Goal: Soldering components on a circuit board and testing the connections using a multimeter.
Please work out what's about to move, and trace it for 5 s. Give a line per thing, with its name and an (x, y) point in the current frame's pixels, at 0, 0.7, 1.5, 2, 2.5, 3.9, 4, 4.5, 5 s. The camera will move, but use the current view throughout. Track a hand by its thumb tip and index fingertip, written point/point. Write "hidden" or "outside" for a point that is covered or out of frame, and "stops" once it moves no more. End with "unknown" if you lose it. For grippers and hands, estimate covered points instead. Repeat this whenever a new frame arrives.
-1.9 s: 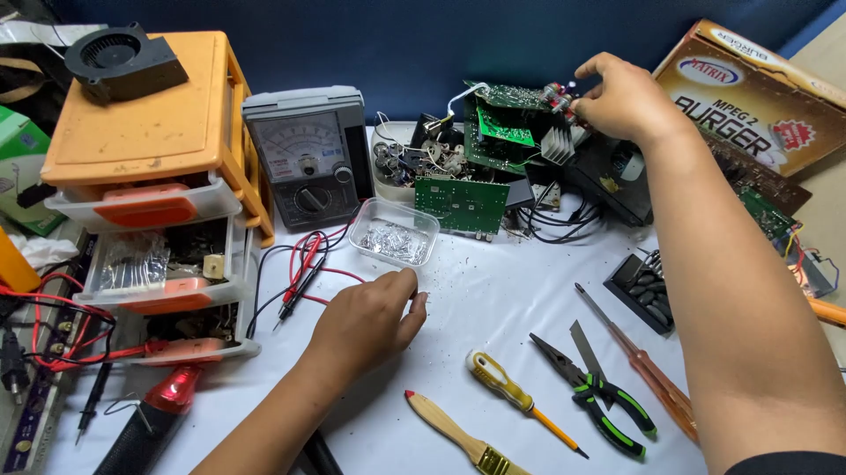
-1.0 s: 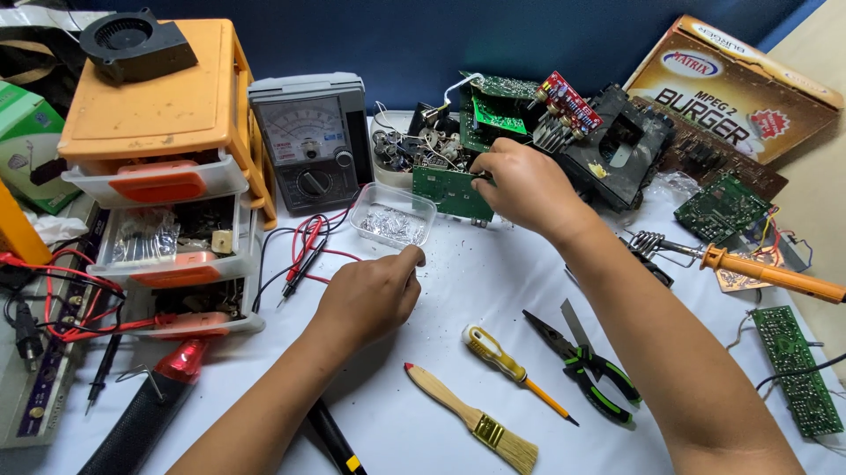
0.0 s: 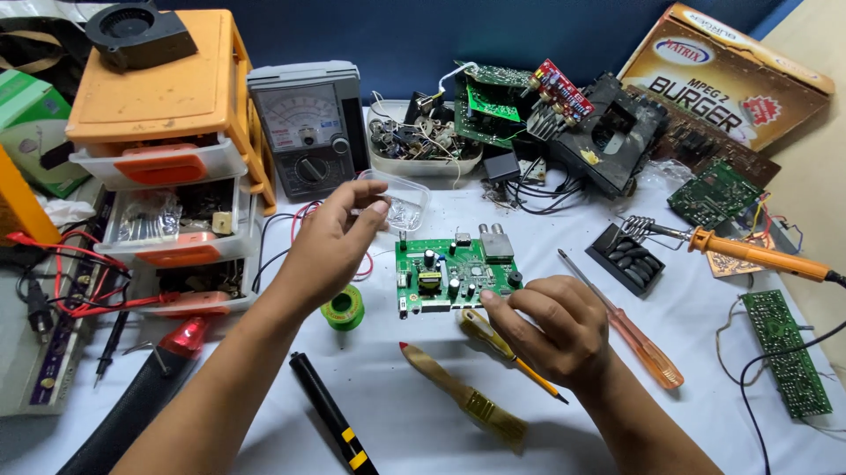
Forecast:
green circuit board with digit display: (457, 273) (402, 285) (404, 292) (401, 294) (405, 294) (414, 298) (414, 297) (414, 298) (422, 298)
left hand: (383, 209)/(390, 189) (364, 298)/(344, 236) (367, 304)/(353, 250) (368, 304)/(354, 252) (372, 306)/(357, 254) (382, 315)/(364, 259) (381, 313)/(365, 259) (370, 309)/(361, 258) (366, 308)/(365, 263)
right hand: (487, 299)/(483, 300) (465, 314)/(466, 269) (460, 322)/(461, 315) (456, 323)/(456, 313) (454, 322)/(456, 316) (445, 329)/(470, 320) (445, 330)/(473, 321) (445, 330)/(470, 322) (475, 319)/(478, 310)

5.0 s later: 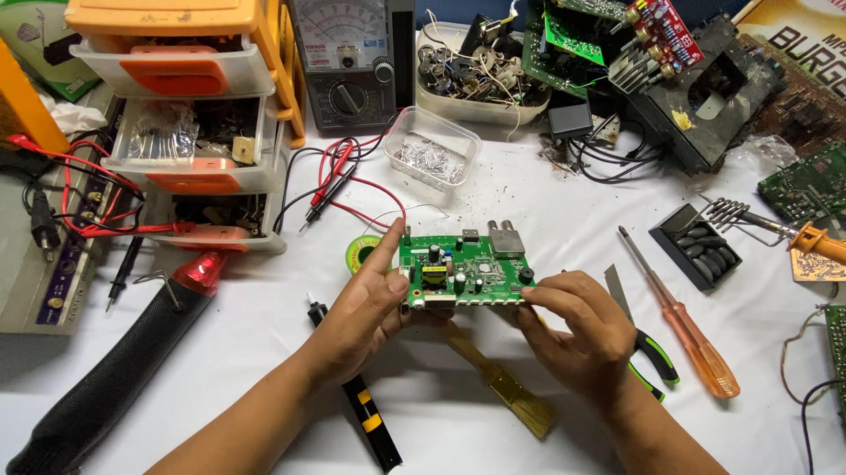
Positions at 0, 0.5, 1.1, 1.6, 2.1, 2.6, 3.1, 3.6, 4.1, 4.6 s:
green circuit board with digit display: (463, 269) (475, 271) (480, 266) (470, 292) (466, 293) (472, 285) (466, 274) stops
orange soldering iron: (806, 239) (806, 239) (806, 239) (806, 239) (806, 239) (806, 239) (806, 239) outside outside outside
left hand: (401, 275)/(401, 219) (408, 274)/(417, 237) (418, 281)/(408, 232) (445, 315)/(427, 264) (449, 320)/(444, 291) (435, 309)/(444, 283) (420, 300)/(433, 277) (420, 303)/(436, 275) (419, 308)/(436, 272) (416, 303)/(431, 267)
right hand: (523, 303)/(529, 293) (534, 291)/(543, 280) (537, 281)/(543, 271) (522, 304)/(536, 292) (521, 302)/(530, 291) (520, 295)/(532, 280) (832, 277)/(788, 323) outside unknown

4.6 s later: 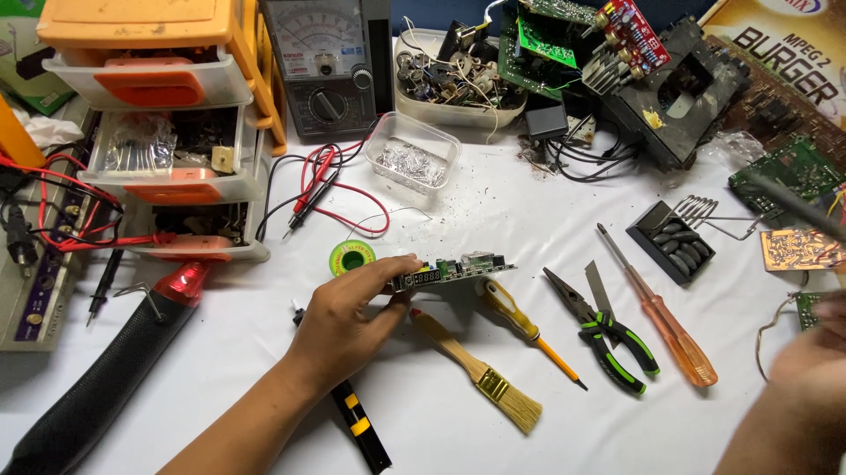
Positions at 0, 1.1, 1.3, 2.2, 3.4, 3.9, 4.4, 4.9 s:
orange soldering iron: (813, 215) (512, 301) (521, 302) (546, 301) (548, 301) (533, 296) (541, 292) (530, 297)
right hand: outside/(836, 309) (620, 341)/(614, 323) (627, 344)/(624, 325) (652, 332)/(652, 320) (644, 331)/(647, 319) (629, 319)/(626, 309) (639, 313)/(637, 305) (629, 318)/(628, 308)

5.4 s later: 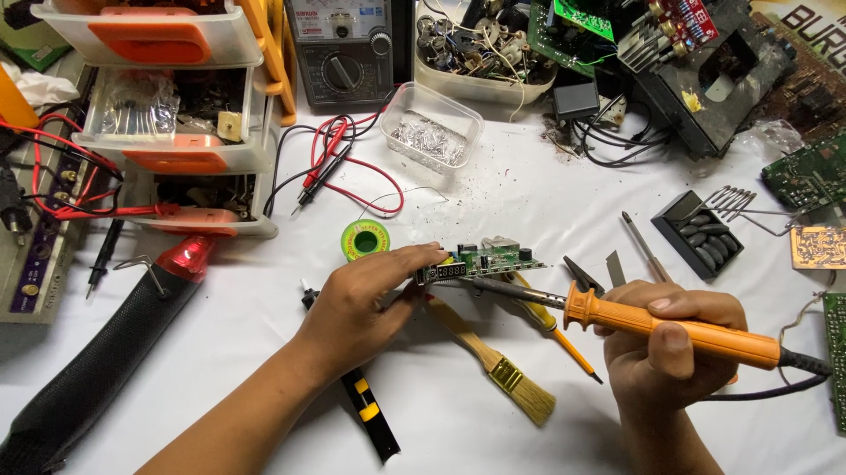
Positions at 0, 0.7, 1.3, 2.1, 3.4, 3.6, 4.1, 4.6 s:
orange soldering iron: (632, 321) (616, 324) (618, 325) (648, 326) outside outside outside outside
right hand: (672, 326)/(667, 311) (655, 328)/(652, 312) (659, 332)/(652, 312) (689, 326)/(687, 316) outside outside outside outside

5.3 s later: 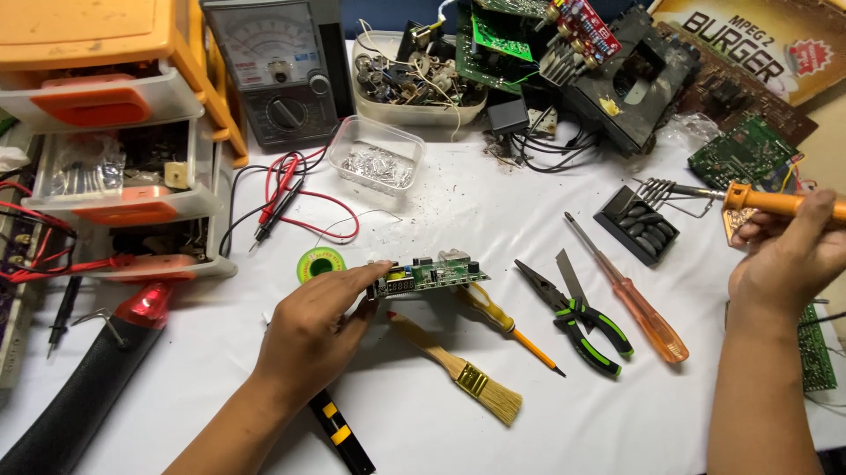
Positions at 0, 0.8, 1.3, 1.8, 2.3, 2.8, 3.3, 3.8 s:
green circuit board with digit display: (427, 277) (424, 275) (424, 275) (417, 281) (418, 275) (417, 272) (416, 280) (449, 258)
orange soldering iron: (767, 202) (758, 219) (720, 208) stops
red multimeter probe: (278, 193) (278, 193) (278, 193) (278, 193) (266, 214) (268, 182) (343, 186) (319, 311)
black multimeter probe: (278, 211) (278, 211) (278, 211) (278, 211) (270, 231) (254, 191) (395, 223) (317, 339)
left hand: (368, 301)/(385, 268) (361, 300)/(377, 266) (370, 297)/(376, 266) (372, 288)/(378, 274) (352, 306)/(374, 267) (362, 300)/(373, 268) (366, 301)/(374, 274) (352, 305)/(361, 276)
right hand: (825, 195)/(793, 193) (800, 220)/(785, 220) (760, 289)/(759, 307) (314, 225)/(319, 223) (292, 197)/(292, 204) (278, 187)/(276, 186) (413, 207)/(382, 211) (332, 340)/(299, 290)

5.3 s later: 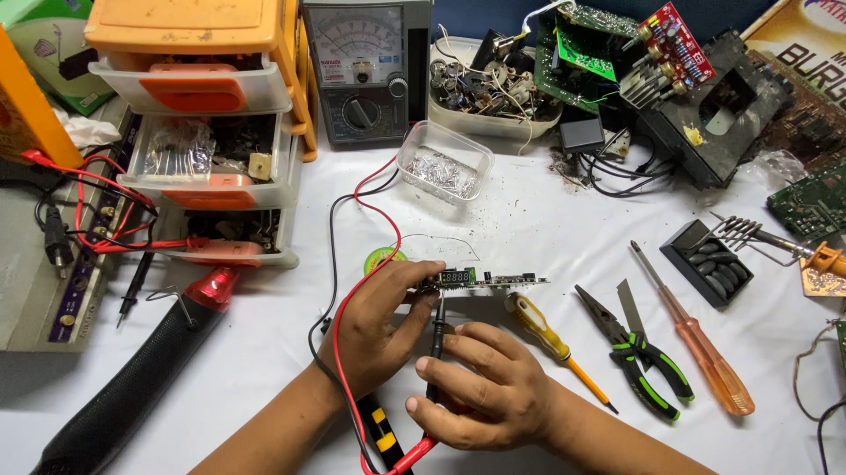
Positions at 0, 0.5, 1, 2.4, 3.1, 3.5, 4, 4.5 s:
green circuit board with digit display: (484, 280) (485, 287) (484, 279) (477, 282) (482, 296) (479, 297) (478, 287) (448, 270)
red multimeter probe: (430, 439) (430, 442) (428, 439) (444, 433) (589, 75) (597, 188) (606, 299) (519, 274)
black multimeter probe: (436, 350) (436, 348) (434, 346) (429, 349) (436, 276) (454, 271) (445, 244) (384, 254)
left hand: (430, 297)/(443, 269) (430, 297)/(434, 283) (429, 293)/(428, 278) (429, 309)/(438, 303) (433, 307)/(434, 286) (427, 303)/(433, 277) (439, 295)/(436, 273) (419, 266)/(418, 251)
right hand: (426, 405)/(413, 408) (427, 406)/(416, 408) (423, 402)/(416, 404) (438, 394)/(418, 383) (604, 62)/(544, 59) outside (564, 292)/(552, 275) (486, 265)/(476, 245)

